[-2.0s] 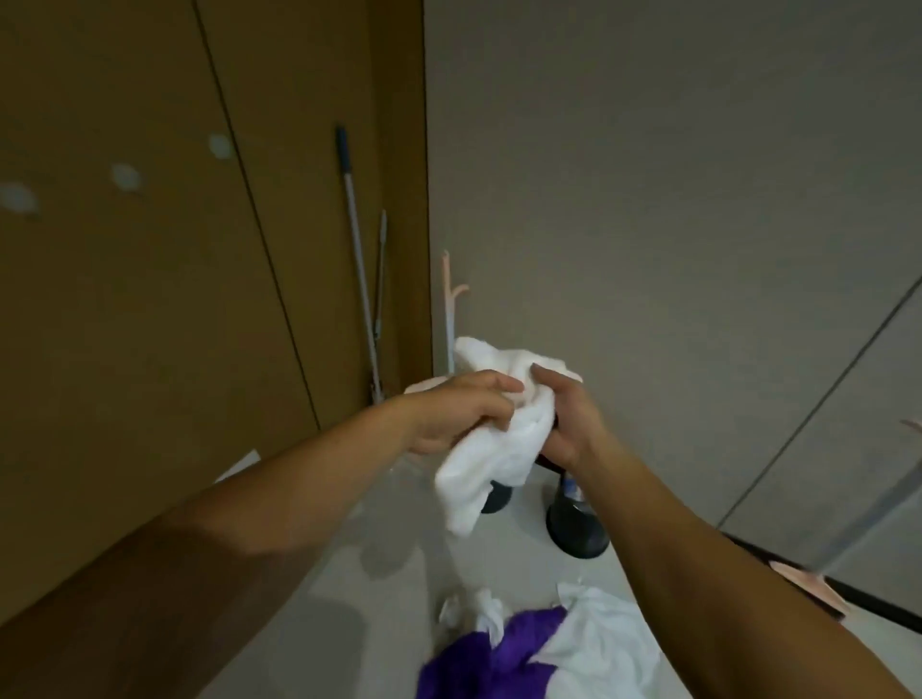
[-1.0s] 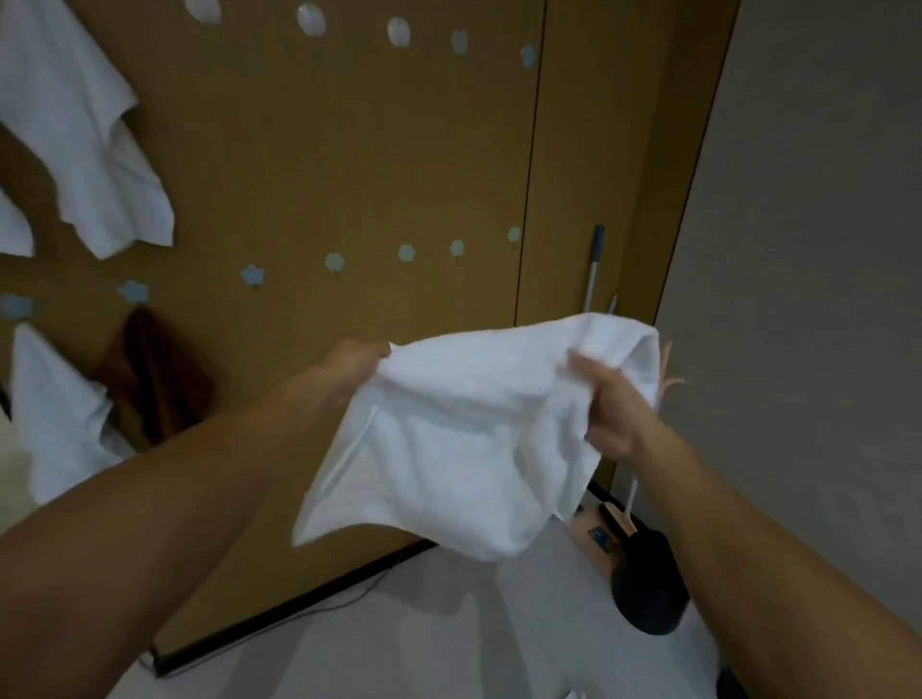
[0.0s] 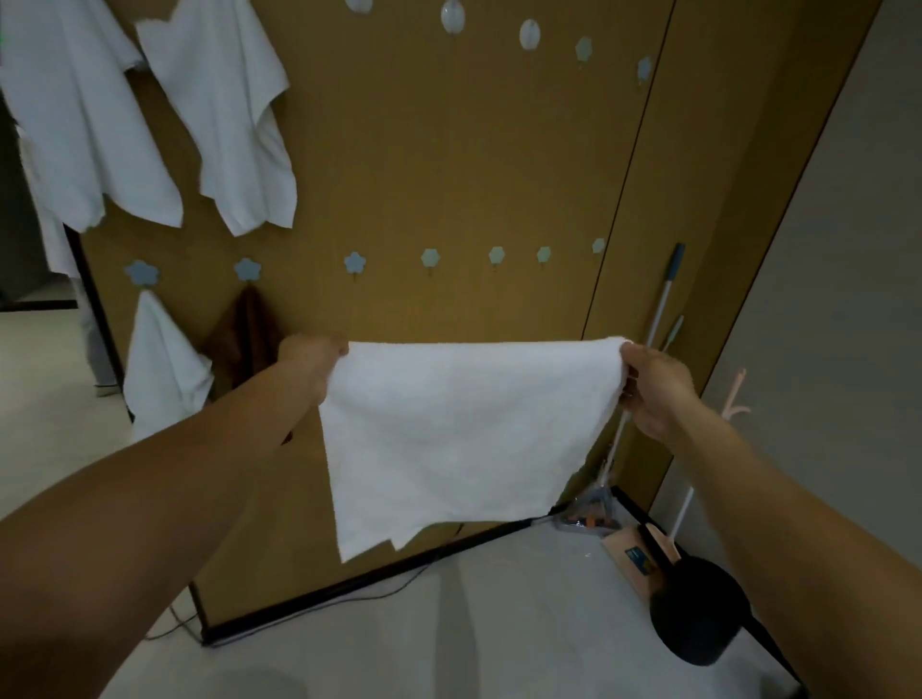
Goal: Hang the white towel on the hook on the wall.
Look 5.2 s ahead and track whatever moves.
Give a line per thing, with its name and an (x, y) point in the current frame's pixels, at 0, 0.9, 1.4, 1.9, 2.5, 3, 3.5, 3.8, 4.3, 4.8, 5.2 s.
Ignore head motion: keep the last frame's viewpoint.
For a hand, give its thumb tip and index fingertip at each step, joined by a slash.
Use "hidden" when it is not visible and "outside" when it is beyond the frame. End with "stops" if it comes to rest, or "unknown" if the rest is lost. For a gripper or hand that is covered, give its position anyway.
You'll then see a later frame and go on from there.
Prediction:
white towel: (464, 432) (462, 443) (477, 424) (502, 441) (533, 415) (428, 309) (388, 214) (390, 152) (368, 121) stops
left hand: (346, 349)/(343, 350) (330, 343)/(328, 314) (338, 367)/(344, 356) (373, 321)/(370, 332) (491, 332)/(465, 329) (388, 217)/(389, 233) (360, 108)/(355, 111) (364, 26)/(352, 37) outside (345, 14)/(323, 19) (359, 34)/(349, 9)
right hand: (618, 352)/(612, 353) (568, 344)/(571, 332) (552, 357)/(559, 346) (562, 329)/(568, 335) (523, 334)/(525, 327) (444, 231)/(451, 233) (402, 130)/(417, 142) (403, 33)/(415, 56) outside (382, 7)/(390, 5) (369, 26)/(368, 22)

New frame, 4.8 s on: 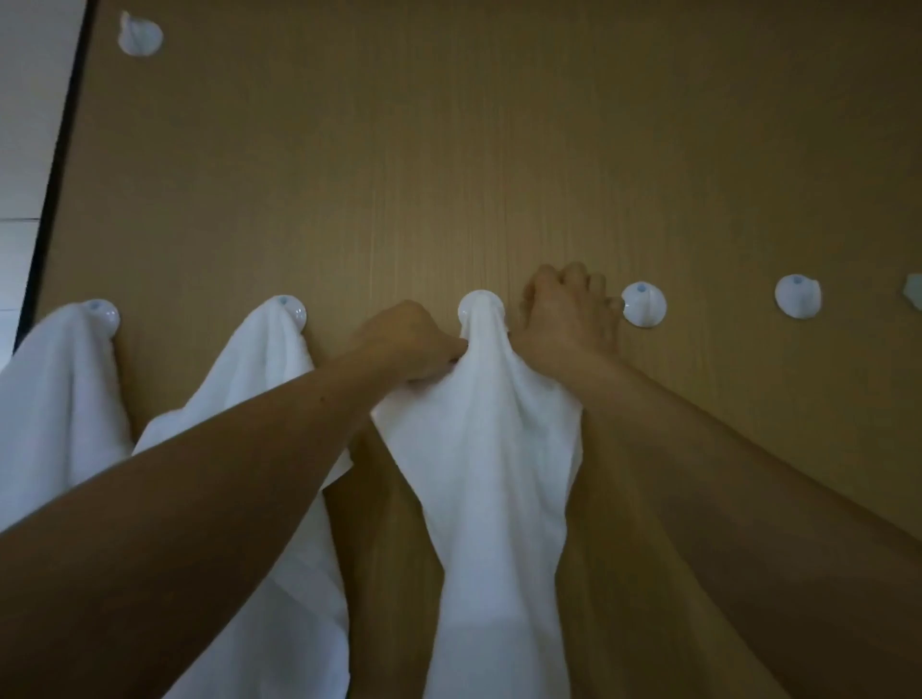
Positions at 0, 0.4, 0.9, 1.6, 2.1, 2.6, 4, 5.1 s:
white towel: (493, 490) (486, 502) (482, 525) (495, 509) (492, 530) stops
left hand: (460, 339)/(428, 353) (481, 360)/(467, 332) (477, 367)/(464, 374) (437, 470)/(417, 459) outside unknown
right hand: (519, 318)/(532, 312) (497, 347)/(497, 341) (488, 366)/(497, 375) (561, 518)/(572, 508) outside unknown

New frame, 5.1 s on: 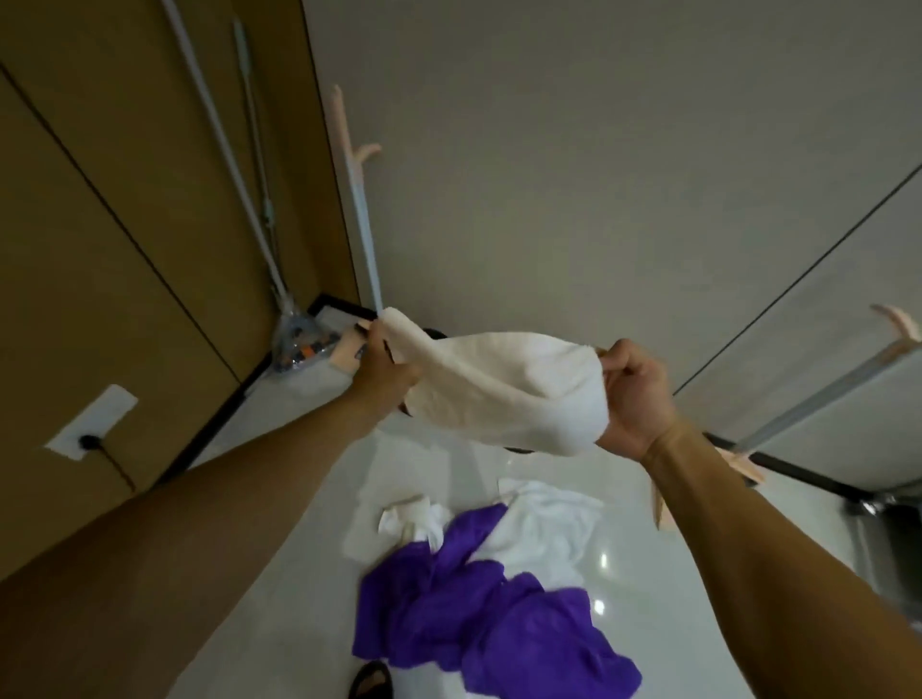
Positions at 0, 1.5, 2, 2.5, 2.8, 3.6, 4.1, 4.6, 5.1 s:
white towel: (504, 389) (114, 688) outside hidden hidden hidden hidden hidden hidden
left hand: (419, 364)/(389, 321) outside unknown
right hand: (596, 368)/(554, 363) (379, 255)/(373, 252) outside outside outside unknown

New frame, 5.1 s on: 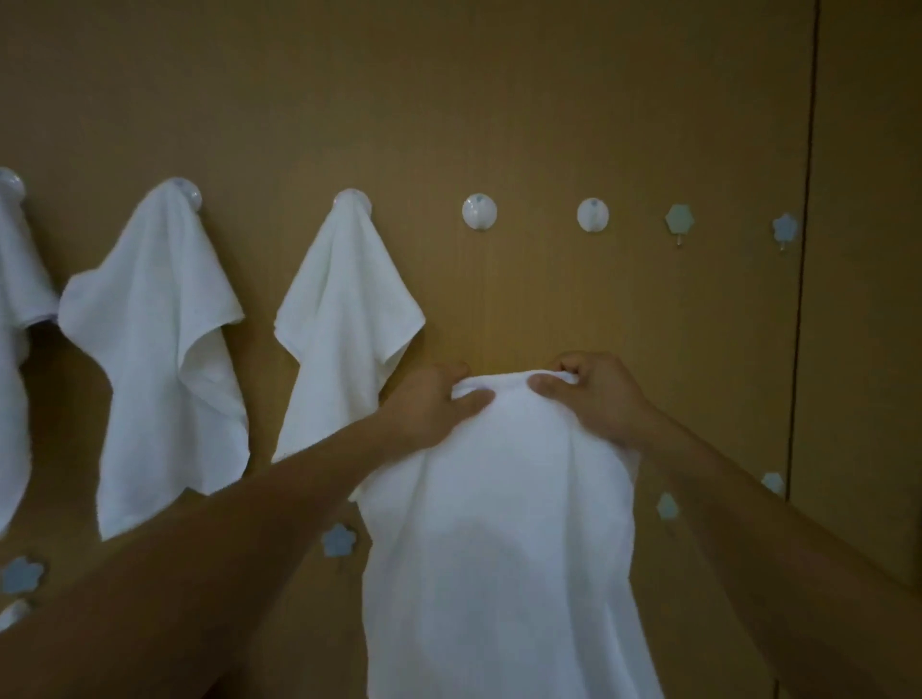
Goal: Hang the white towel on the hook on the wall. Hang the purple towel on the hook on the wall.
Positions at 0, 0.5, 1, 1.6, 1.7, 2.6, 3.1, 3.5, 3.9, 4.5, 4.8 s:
white towel: (501, 540) (500, 338) (473, 347) (490, 356) (483, 356) (481, 363) (495, 349) (482, 331) stops
left hand: (491, 387)/(470, 400) (476, 180)/(462, 198) (456, 207)/(446, 214) (484, 223)/(471, 244) (493, 250)/(466, 248) (464, 264)/(449, 245) (488, 326)/(464, 281) (507, 477)/(493, 419) outside unknown
right hand: (532, 376)/(559, 398) (530, 185)/(536, 203) (503, 208)/(512, 218) (494, 222)/(492, 236) (498, 235)/(496, 239) (504, 281)/(509, 280) (527, 326)/(527, 322) (570, 475)/(596, 459) outside unknown

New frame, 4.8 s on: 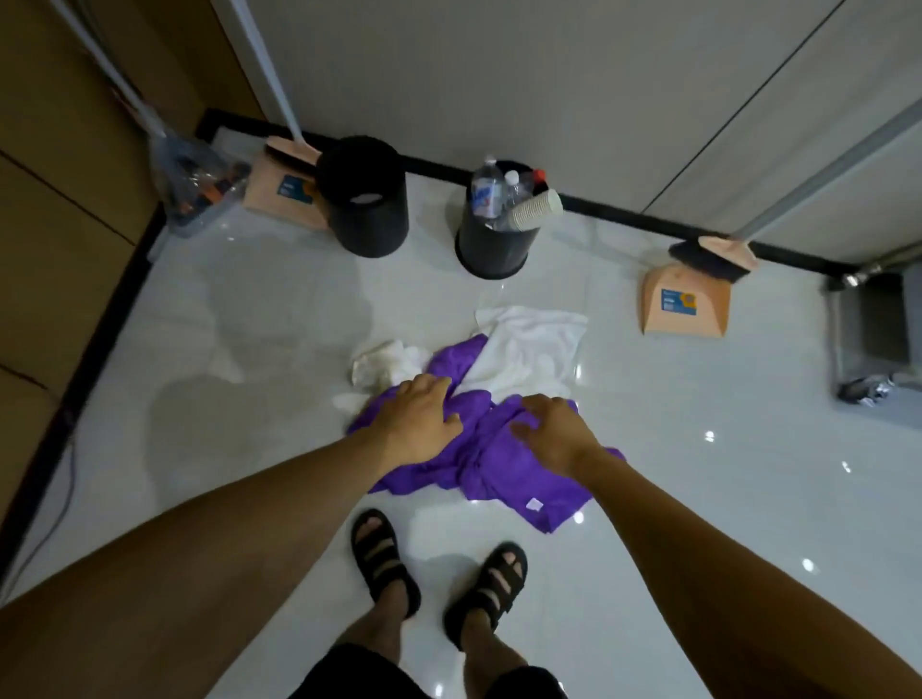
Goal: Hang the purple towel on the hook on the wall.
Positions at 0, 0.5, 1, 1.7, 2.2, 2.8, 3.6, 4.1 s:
purple towel: (540, 478) (540, 478) (557, 444) (485, 242) hidden hidden hidden hidden
left hand: (456, 414)/(445, 376) (472, 452)/(469, 435) (484, 455)/(482, 433) (441, 129)/(433, 164) unknown
right hand: (512, 426)/(524, 407) (498, 471)/(507, 458) (525, 443)/(519, 440) (546, 167)/(528, 192) unknown

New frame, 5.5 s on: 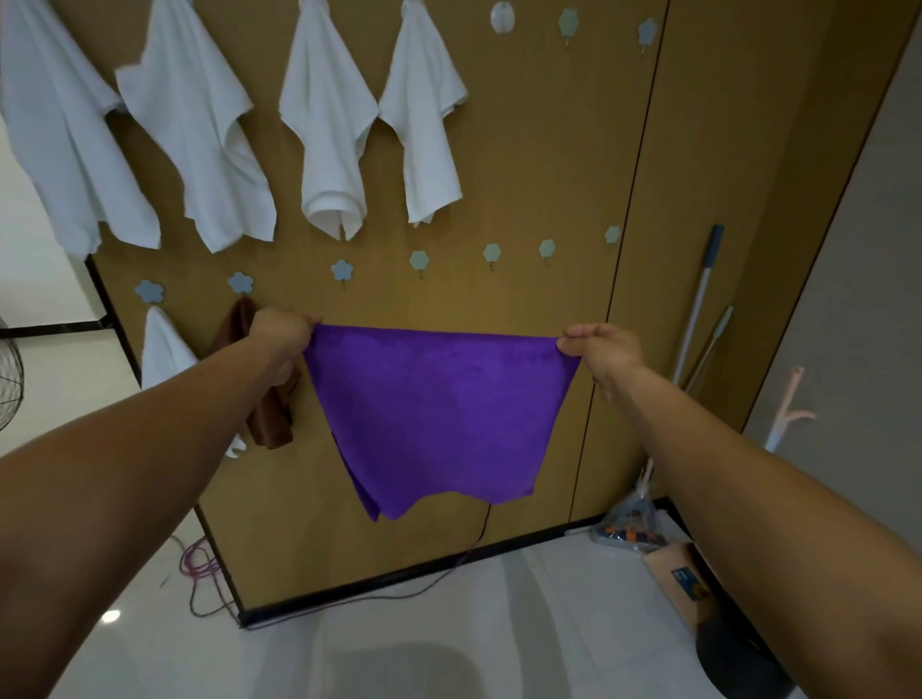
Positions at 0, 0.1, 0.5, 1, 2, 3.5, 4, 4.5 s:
purple towel: (439, 411) (445, 416) (442, 431) (452, 413) (328, 433) (350, 335) (349, 340) (356, 355)
left hand: (305, 328)/(319, 320) (304, 331)/(321, 321) (305, 334)/(321, 324) (330, 344)/(315, 353) (306, 355)/(304, 364) (330, 294)/(330, 304) (335, 306)/(334, 299) (334, 353)/(333, 348)
right hand: (556, 344)/(563, 334) (560, 338)/(564, 326) (558, 330)/(564, 313) (563, 332)/(567, 327) (365, 345)/(384, 349) (360, 289)/(366, 300) (360, 297)/(361, 297) (364, 341)/(364, 335)

